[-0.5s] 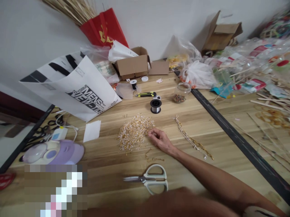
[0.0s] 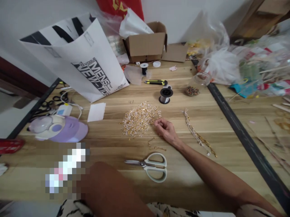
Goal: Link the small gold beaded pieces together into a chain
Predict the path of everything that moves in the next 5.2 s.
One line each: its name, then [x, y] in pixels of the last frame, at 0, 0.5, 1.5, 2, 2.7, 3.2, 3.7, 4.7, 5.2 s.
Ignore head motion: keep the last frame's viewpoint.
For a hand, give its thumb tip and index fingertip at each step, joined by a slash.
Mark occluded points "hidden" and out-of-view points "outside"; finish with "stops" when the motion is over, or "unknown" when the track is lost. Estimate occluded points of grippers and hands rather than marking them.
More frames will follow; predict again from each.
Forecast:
right hand: [155, 124]/[155, 126] [156, 123]/[155, 126] [161, 119]/[161, 122] [162, 116]/[162, 120] [162, 117]/[161, 121] stops

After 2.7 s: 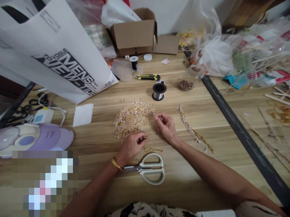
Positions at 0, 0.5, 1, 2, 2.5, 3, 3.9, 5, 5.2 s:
left hand: [145, 140]/[148, 138] [147, 139]/[148, 140] [145, 141]/[148, 138] [145, 140]/[148, 139] [146, 139]/[148, 140] [147, 138]/[148, 139] [147, 140]/[148, 141] [129, 125]/[130, 127] [130, 127]/[132, 127]
right hand: [155, 117]/[155, 120] [154, 118]/[154, 120] [154, 118]/[154, 121] [154, 118]/[155, 121] [154, 118]/[155, 121] [154, 118]/[155, 121] [152, 120]/[153, 122] [150, 124]/[150, 126] [151, 123]/[150, 125]

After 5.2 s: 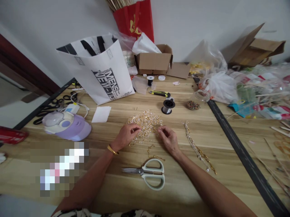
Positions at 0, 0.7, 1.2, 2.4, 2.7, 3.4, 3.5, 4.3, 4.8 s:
left hand: [141, 130]/[142, 131] [132, 142]/[133, 145] [133, 138]/[133, 142] [142, 139]/[140, 142] [142, 138]/[141, 141] [146, 140]/[145, 142] [148, 141]/[147, 143] [150, 140]/[148, 143] [150, 139]/[148, 139]

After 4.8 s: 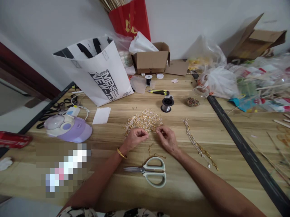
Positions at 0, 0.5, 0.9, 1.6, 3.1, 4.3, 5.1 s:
right hand: [157, 131]/[156, 133] [153, 137]/[151, 138] [153, 138]/[151, 138] [153, 137]/[152, 139] [152, 139]/[152, 141] stops

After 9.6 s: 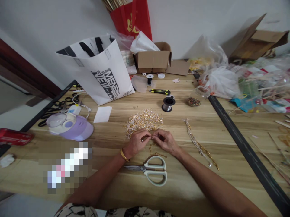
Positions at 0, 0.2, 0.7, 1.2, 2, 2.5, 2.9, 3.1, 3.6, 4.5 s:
right hand: [153, 137]/[154, 139] [153, 137]/[154, 139] [154, 135]/[155, 138] [157, 132]/[156, 135] [153, 137]/[153, 138] [152, 137]/[152, 138] [152, 138]/[151, 138] [152, 137]/[151, 138] [153, 137]/[152, 138] [160, 128]/[160, 130]

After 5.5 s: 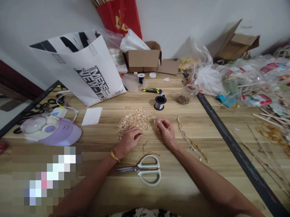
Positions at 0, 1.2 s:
left hand: [141, 134]/[143, 136] [149, 140]/[148, 142]

